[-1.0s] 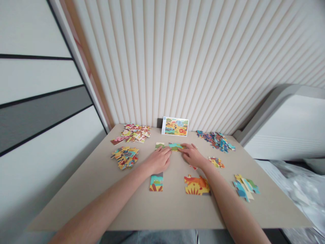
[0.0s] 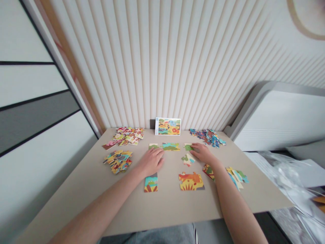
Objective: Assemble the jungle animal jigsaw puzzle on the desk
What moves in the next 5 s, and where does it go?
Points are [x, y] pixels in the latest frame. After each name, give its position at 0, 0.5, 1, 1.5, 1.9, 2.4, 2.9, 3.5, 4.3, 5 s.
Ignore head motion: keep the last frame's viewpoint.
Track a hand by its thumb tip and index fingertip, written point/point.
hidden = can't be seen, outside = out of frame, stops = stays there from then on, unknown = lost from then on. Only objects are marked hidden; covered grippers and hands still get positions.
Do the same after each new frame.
cream, green and teal puzzle piece: [188, 159] [187, 160] [187, 158] [184, 157] [181, 158] [181, 158] [178, 157] [178, 159] stops
left hand: [164, 159]/[167, 153] [159, 157]/[161, 149] [160, 162]/[162, 151] [159, 161]/[160, 151] [159, 161]/[159, 150] [158, 160]/[159, 151] [149, 155]/[153, 151] stops
right hand: [191, 151]/[189, 147] [188, 157]/[186, 154] [185, 163]/[182, 150] [182, 160]/[179, 151] [178, 162]/[175, 155] [178, 162]/[175, 156] [177, 160]/[173, 153] [176, 160]/[173, 154] [179, 155]/[175, 151] [178, 157]/[175, 150]

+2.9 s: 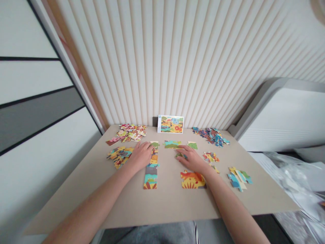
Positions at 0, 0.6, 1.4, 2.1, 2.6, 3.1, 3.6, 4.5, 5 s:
green and yellow puzzle piece: [177, 144] [177, 144] [177, 146] [177, 146] [178, 151] [177, 155] [178, 155] stops
turquoise and green puzzle piece: [169, 144] [169, 144] [169, 144] [169, 144] [171, 146] [178, 147] stops
cream, green and teal puzzle piece: [180, 155] [180, 157] [180, 159] [180, 159] [181, 163] [181, 167] stops

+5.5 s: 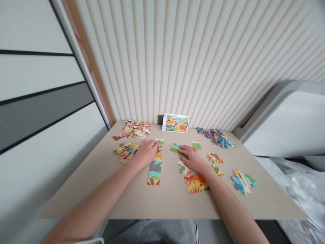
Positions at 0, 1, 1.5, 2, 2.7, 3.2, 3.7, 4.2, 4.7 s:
green and yellow puzzle piece: [182, 152] [184, 153] [182, 156] [175, 178] [175, 179] [172, 181] [178, 179] stops
turquoise and green puzzle piece: [175, 148] [176, 150] [175, 154] [165, 178] stops
cream, green and teal puzzle piece: [183, 167] [196, 163] [198, 163] [201, 164] stops
orange animal puzzle section: [196, 183] [209, 189] [218, 192] [218, 192] [218, 192] [218, 192] [218, 192] [218, 192] [210, 191]
left hand: [155, 150]/[159, 146] [154, 150]/[159, 147] [155, 150]/[158, 147] [155, 150]/[159, 147] [155, 149]/[159, 146] [157, 149]/[163, 144] [154, 195]/[164, 183] [154, 196]/[162, 184] [152, 192]/[157, 181]
right hand: [182, 156]/[177, 151] [194, 169]/[189, 165] [180, 160]/[176, 155] [173, 186]/[167, 176] [170, 188]/[161, 180] [169, 192]/[164, 181] [186, 202]/[181, 189] [189, 203]/[182, 191] [215, 204]/[212, 193]

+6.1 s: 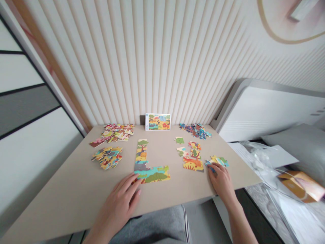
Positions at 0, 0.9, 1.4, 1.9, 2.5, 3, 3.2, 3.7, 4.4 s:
yellow-green puzzle piece: hidden hidden hidden [215, 160] [217, 160] [216, 159] [216, 159] [215, 159] [181, 169]
yellow and purple puzzle piece: [196, 146] [196, 145] [204, 147] stops
right hand: [210, 169]/[208, 165] [197, 148]/[199, 143] [206, 148]/[209, 146] [217, 161]/[221, 158] [219, 162]/[222, 161] [216, 164]/[216, 163] [216, 164]/[217, 164] [213, 162]/[216, 157] [188, 176]/[184, 166]

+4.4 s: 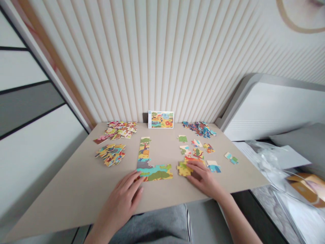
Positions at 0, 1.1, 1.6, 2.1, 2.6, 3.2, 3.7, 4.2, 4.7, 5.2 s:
orange animal puzzle section: [196, 162] [196, 162] [196, 162] [196, 162] [196, 162] [196, 162] [205, 160] [209, 160] [203, 158] [203, 158]
yellow-green puzzle piece: [184, 169] [174, 169] stops
right hand: [191, 176]/[187, 165] [179, 181]/[173, 174] [179, 181]/[173, 174] [179, 179]/[173, 174] [177, 186]/[172, 174] [189, 173]/[184, 169] [203, 169]/[199, 165] [193, 158]/[189, 155] [182, 143]/[182, 136] [188, 139]/[186, 134]

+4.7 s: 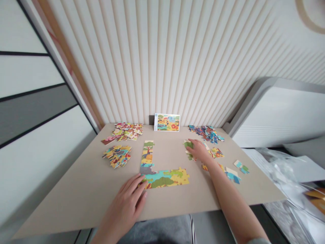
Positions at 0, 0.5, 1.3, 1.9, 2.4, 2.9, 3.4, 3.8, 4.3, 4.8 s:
cream, green and teal puzzle piece: [190, 155] [190, 155] [190, 155] [190, 155] [193, 157] [194, 156] [190, 156] [183, 155] stops
right hand: [188, 147]/[188, 140] [194, 144]/[192, 138] [201, 142]/[197, 140] [189, 150]/[184, 146] [195, 161]/[193, 148] [194, 162]/[193, 151] [189, 161]/[189, 152] [183, 161]/[183, 151] stops

